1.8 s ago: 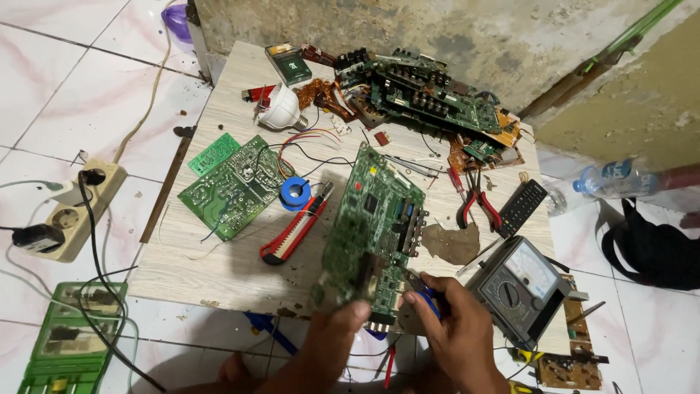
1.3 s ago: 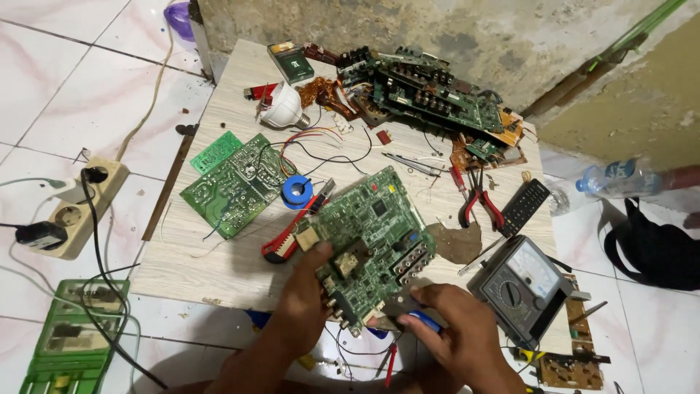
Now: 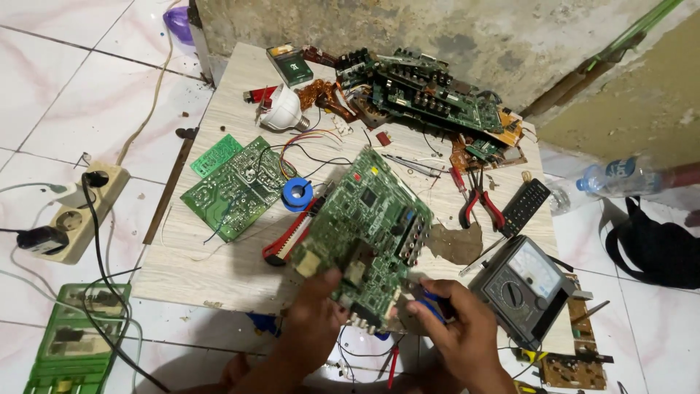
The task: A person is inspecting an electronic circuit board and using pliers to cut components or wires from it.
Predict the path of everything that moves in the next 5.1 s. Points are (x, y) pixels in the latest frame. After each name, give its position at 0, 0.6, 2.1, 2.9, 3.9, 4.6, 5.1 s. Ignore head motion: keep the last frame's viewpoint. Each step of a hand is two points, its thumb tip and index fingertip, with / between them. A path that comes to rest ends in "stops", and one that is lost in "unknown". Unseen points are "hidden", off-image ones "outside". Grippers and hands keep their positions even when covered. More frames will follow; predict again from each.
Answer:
blue-handled cutting pliers: (431, 303) (430, 300) (428, 308) (428, 304) (425, 302) (432, 307) (447, 311)
left hand: (344, 295)/(345, 283) (352, 310)/(363, 289) (338, 289)/(354, 274) (342, 291)/(352, 284) (349, 305)/(359, 288) (348, 316)/(335, 285) (334, 305)/(330, 293)
right hand: (412, 313)/(424, 290) (413, 312)/(423, 291) (410, 310)/(428, 288) (412, 311)/(425, 287) (411, 308)/(427, 282) (415, 309)/(437, 285) (446, 310)/(443, 290)

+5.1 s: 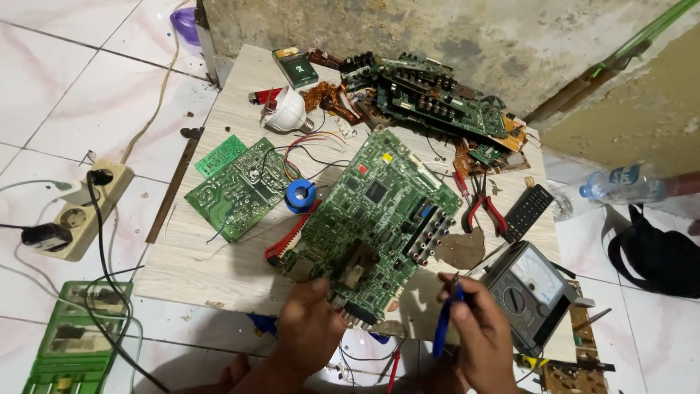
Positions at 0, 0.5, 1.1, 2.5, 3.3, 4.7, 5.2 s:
green circuit board with AV jacks and red and yellow stickers: (372, 225) (386, 229) (387, 230) (394, 234) (381, 228) (362, 218) (361, 217)
blue-handled cutting pliers: (448, 310) (439, 328) (424, 328) (427, 331) (422, 318) (439, 297) (438, 302)
left hand: (336, 303)/(332, 291) (321, 286)/(339, 263) (321, 283)/(348, 258) (326, 282)/(348, 253) (325, 277)/(346, 252) (304, 263)/(334, 239) (308, 265)/(331, 239)
right hand: (448, 309)/(445, 289) (460, 306)/(448, 336) (443, 318)/(403, 312) (439, 308)/(444, 349) (426, 317)/(423, 341) (450, 284)/(434, 252) (456, 288)/(430, 269)

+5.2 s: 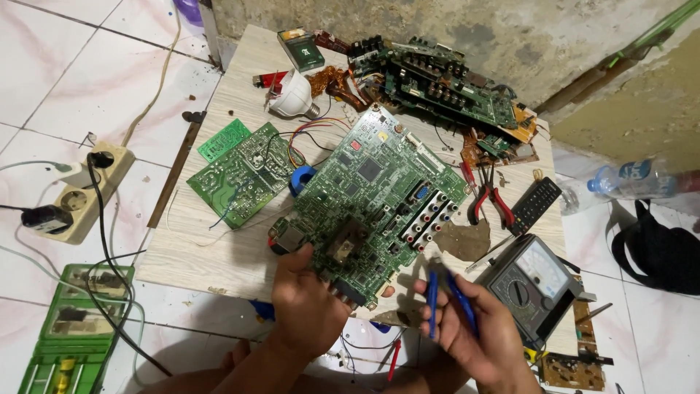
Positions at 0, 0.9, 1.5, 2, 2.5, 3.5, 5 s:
green circuit board with AV jacks and red and yellow stickers: (370, 206) (388, 217) (401, 224) (404, 225) (402, 225) (403, 220) (401, 219)
blue-handled cutting pliers: (444, 294) (426, 321) (427, 323) (427, 325) (422, 322) (418, 315) (419, 315)
left hand: (314, 254)/(338, 228) (329, 262)/(358, 233) (347, 290)/(346, 261) (339, 274)/(364, 249) (335, 270)/(366, 248) (385, 291)/(388, 261) (375, 276)/(381, 254)
right hand: (463, 281)/(436, 260) (444, 309)/(401, 318) (442, 307)/(399, 320) (441, 307)/(399, 319) (435, 302)/(396, 315) (430, 304)/(401, 310) (431, 297)/(403, 322)

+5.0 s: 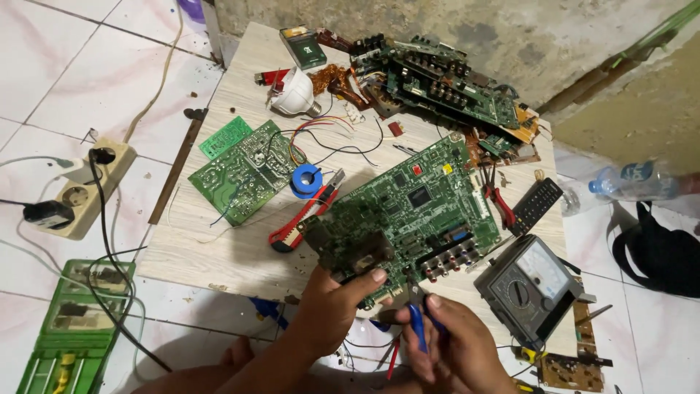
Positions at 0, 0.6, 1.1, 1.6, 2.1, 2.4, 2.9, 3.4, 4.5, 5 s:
green circuit board with AV jacks and red and yellow stickers: (405, 221) (400, 213) (404, 219) (403, 214) (388, 206) (386, 205) (385, 206) (382, 206) (405, 223) (399, 219)
blue-handled cutting pliers: (422, 317) (417, 312) (427, 320) (433, 328) (444, 298) (437, 292) (443, 290) (444, 291) (422, 328) (429, 330)
left hand: (379, 278)/(384, 256) (376, 274)/(382, 255) (377, 278)/(385, 259) (373, 283)/(383, 270) (357, 291)/(375, 263) (363, 275)/(372, 262) (364, 271)/(372, 265) (361, 277)/(371, 267) (374, 280)/(379, 261) (367, 284)/(377, 265)
right hand: (435, 300)/(406, 324) (432, 297)/(404, 318) (438, 301)/(408, 323) (442, 309)/(417, 338) (457, 288)/(421, 301) (454, 282)/(417, 268) (459, 283)/(446, 254) (461, 282)/(451, 246) (438, 308)/(401, 311) (438, 312)/(406, 319)

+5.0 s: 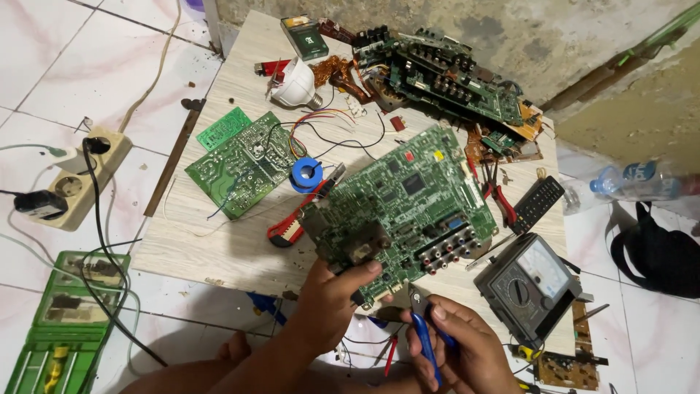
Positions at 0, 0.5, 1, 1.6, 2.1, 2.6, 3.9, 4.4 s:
green circuit board with AV jacks and red and yellow stickers: (400, 213) (388, 205) (398, 210) (420, 230) (425, 236) (402, 215) (399, 208) (428, 236)
left hand: (367, 278)/(377, 260) (364, 263)/(372, 248) (367, 279)/(380, 263) (384, 286)/(397, 265) (386, 290)/(399, 271) (373, 271)/(382, 251) (372, 267)/(379, 248) (386, 289)/(397, 271)
right hand: (437, 307)/(405, 314) (440, 308)/(405, 315) (440, 309)/(405, 315) (439, 306)/(401, 309) (431, 314)/(413, 317) (438, 310)/(422, 310) (444, 314)/(408, 306) (437, 313)/(407, 318)

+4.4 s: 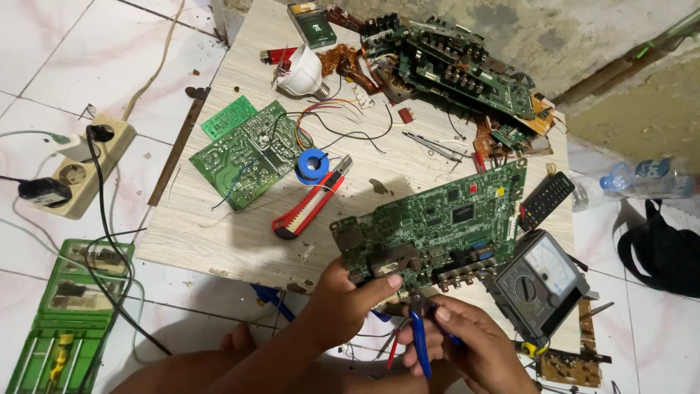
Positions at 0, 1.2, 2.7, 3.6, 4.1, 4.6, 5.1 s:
green circuit board with AV jacks and red and yellow stickers: (434, 232) (434, 232) (395, 199) (397, 200) (394, 198) (398, 198) (399, 201)
blue-handled cutting pliers: (424, 326) (445, 332) (461, 286) (448, 288) (452, 283) (446, 288) (461, 293)
left hand: (391, 285)/(402, 267) (390, 284)/(405, 264) (361, 266)/(378, 255) (366, 258)/(374, 244) (364, 253)/(371, 244) (366, 259)/(378, 247) (363, 266)/(379, 251)
right hand: (442, 309)/(411, 314) (452, 310)/(424, 325) (470, 286)/(470, 238) (465, 282)/(433, 262) (448, 298)/(443, 265) (435, 297)/(434, 269) (439, 291)/(435, 290)

